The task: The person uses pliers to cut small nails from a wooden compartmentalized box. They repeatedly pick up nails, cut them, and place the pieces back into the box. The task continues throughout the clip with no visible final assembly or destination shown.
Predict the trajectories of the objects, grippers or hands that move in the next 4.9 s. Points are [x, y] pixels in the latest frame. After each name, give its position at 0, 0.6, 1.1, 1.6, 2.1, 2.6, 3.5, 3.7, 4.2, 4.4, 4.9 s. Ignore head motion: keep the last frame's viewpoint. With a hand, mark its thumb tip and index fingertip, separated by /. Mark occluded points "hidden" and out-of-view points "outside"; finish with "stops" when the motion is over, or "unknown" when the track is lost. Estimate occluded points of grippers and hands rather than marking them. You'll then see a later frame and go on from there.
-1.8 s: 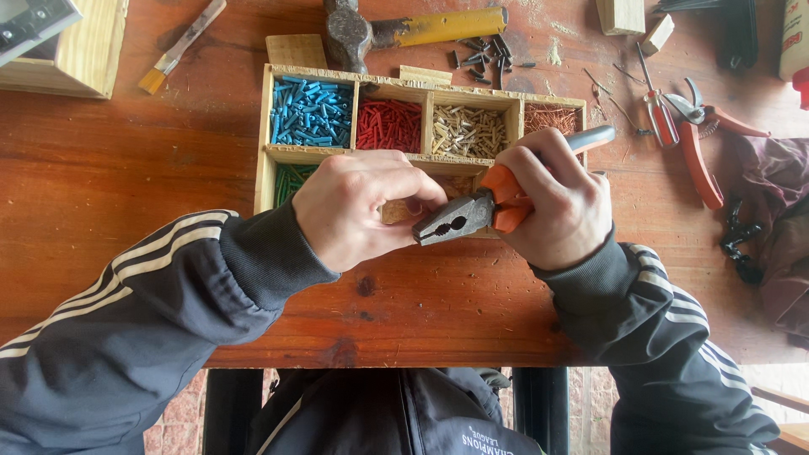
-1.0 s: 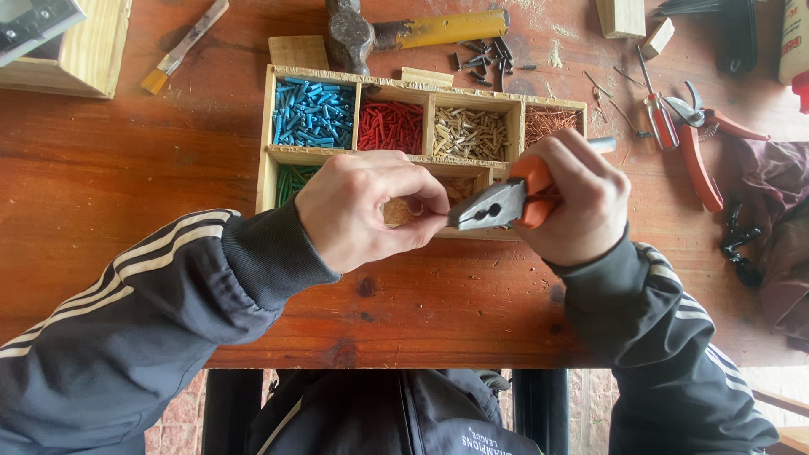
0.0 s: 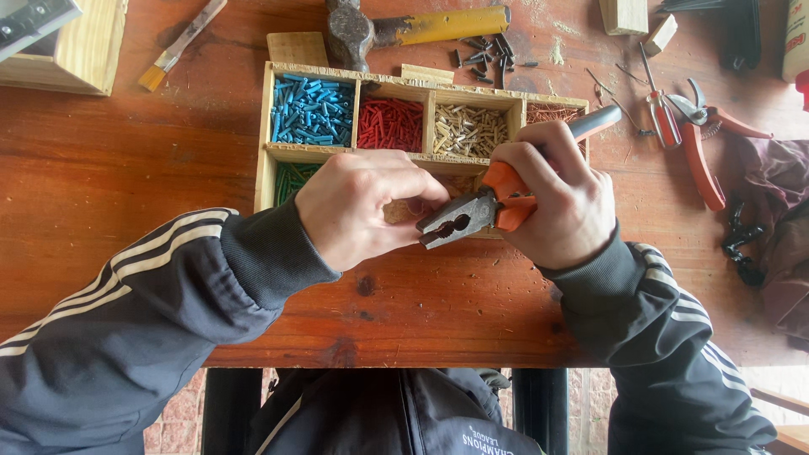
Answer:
orange and grey combination pliers: [502, 195] [500, 196] [503, 199] [532, 180] [505, 196] [499, 198] [499, 200] [499, 201] [514, 198] [540, 186] [501, 202]
right hand: [504, 182]/[496, 162] [490, 176]/[499, 172] [497, 171]/[507, 183] [517, 171]/[513, 143] [498, 180]/[491, 144] [511, 185]/[489, 153] [480, 171]/[504, 177] [476, 172]/[509, 185] [488, 168]/[519, 188] [517, 157]/[529, 166] [488, 205]/[488, 160]

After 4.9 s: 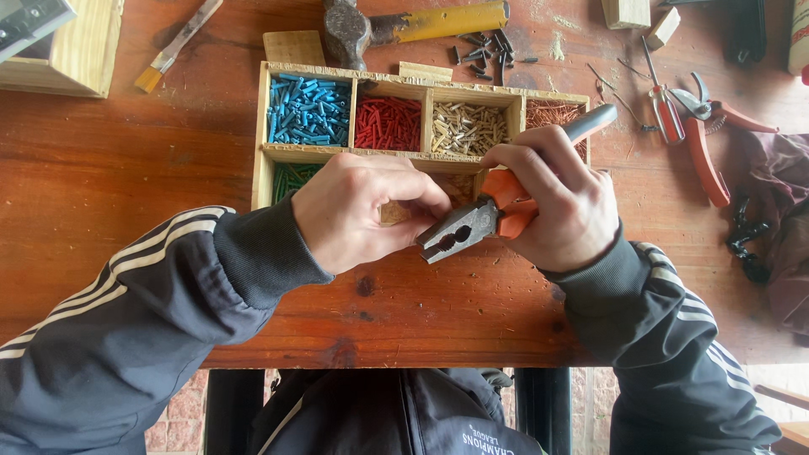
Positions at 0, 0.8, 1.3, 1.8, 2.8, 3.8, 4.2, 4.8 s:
orange and grey combination pliers: [501, 201] [496, 204] [497, 205] [498, 208] [500, 209] [493, 216] [502, 212] [498, 207]
left hand: [437, 226]/[447, 213] [435, 224]/[444, 218] [437, 226]/[445, 218] [438, 229]/[446, 224] [443, 230]/[453, 220] [438, 235]/[450, 229] [432, 224]/[448, 222] [436, 218]/[448, 218]
right hand: [487, 204]/[487, 158] [489, 180]/[496, 182] [509, 188]/[497, 190] [504, 185]/[515, 193] [506, 171]/[515, 190] [494, 185]/[510, 200] [509, 176]/[519, 190] [501, 183]/[511, 189]

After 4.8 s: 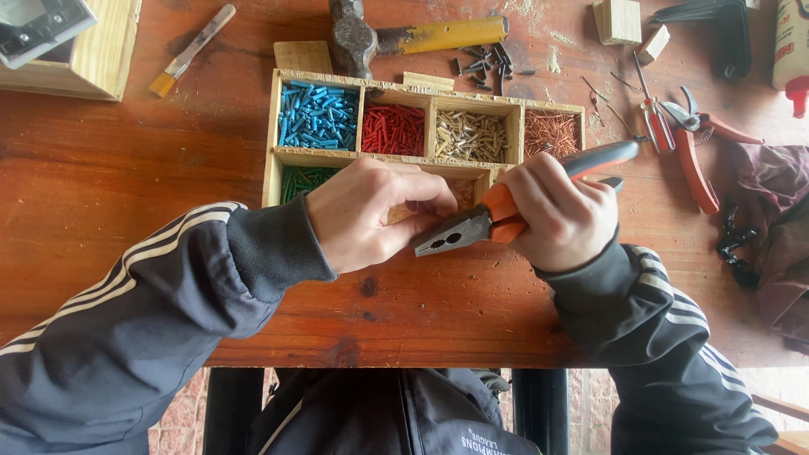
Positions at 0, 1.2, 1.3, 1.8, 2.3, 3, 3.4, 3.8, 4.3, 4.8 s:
orange and grey combination pliers: [498, 211] [499, 209] [498, 209] [494, 211] [505, 213] [548, 191] [534, 199] [528, 202] [512, 201] [505, 200]
small copper wire piece: hidden hidden hidden hidden hidden [456, 226] [452, 214] [448, 200] [442, 182] [441, 181]
left hand: [439, 220]/[451, 220] [441, 223]/[460, 220] [440, 223]/[460, 222] [437, 225]/[456, 223] [442, 228]/[455, 227] [447, 223]/[451, 226] [442, 228]/[446, 234] [447, 205]/[452, 200] [441, 189]/[447, 195] [440, 188]/[446, 195]
right hand: [502, 188]/[511, 194] [505, 179]/[513, 192] [511, 185]/[511, 192] [496, 176]/[499, 177] [499, 173]/[512, 183] [532, 155]/[540, 180] [523, 158]/[532, 177] [518, 157]/[533, 174] [511, 163]/[518, 175] [507, 167]/[515, 174]

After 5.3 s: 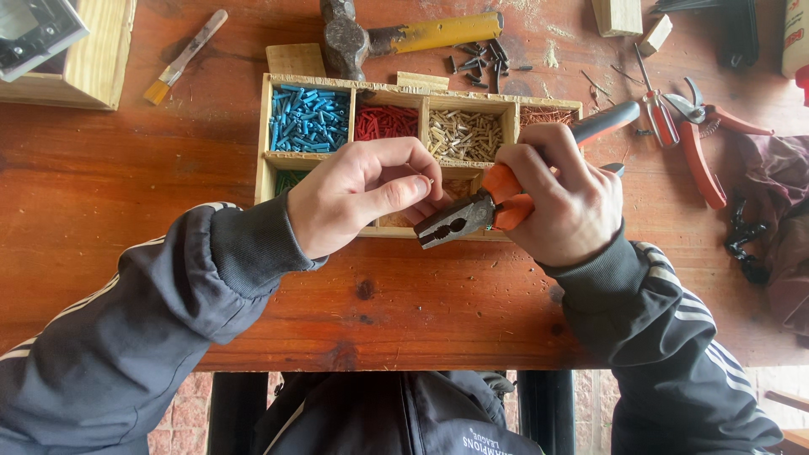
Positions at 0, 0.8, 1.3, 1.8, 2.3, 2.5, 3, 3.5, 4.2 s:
orange and grey combination pliers: [498, 195] [537, 149] [543, 115] [551, 120] [631, 81] [696, 71] [690, 66] [676, 67] [661, 76]
small copper wire piece: [430, 181] [437, 165] [431, 156] [443, 137] hidden hidden hidden hidden hidden
left hand: [427, 186]/[436, 194] [424, 173]/[419, 170] [417, 157]/[419, 156] [435, 137]/[432, 133] [464, 135]/[483, 127] [501, 170]/[509, 168] [509, 186]/[503, 214] [514, 189]/[510, 209] [501, 203]/[517, 175]
right hand: [502, 174]/[503, 161] [541, 144]/[546, 124] [585, 101]/[539, 66] [579, 113]/[555, 59] [639, 106]/[634, 25] [663, 61]/[672, 37] [655, 58]/[672, 32] [647, 59]/[658, 34] [635, 73]/[649, 37]

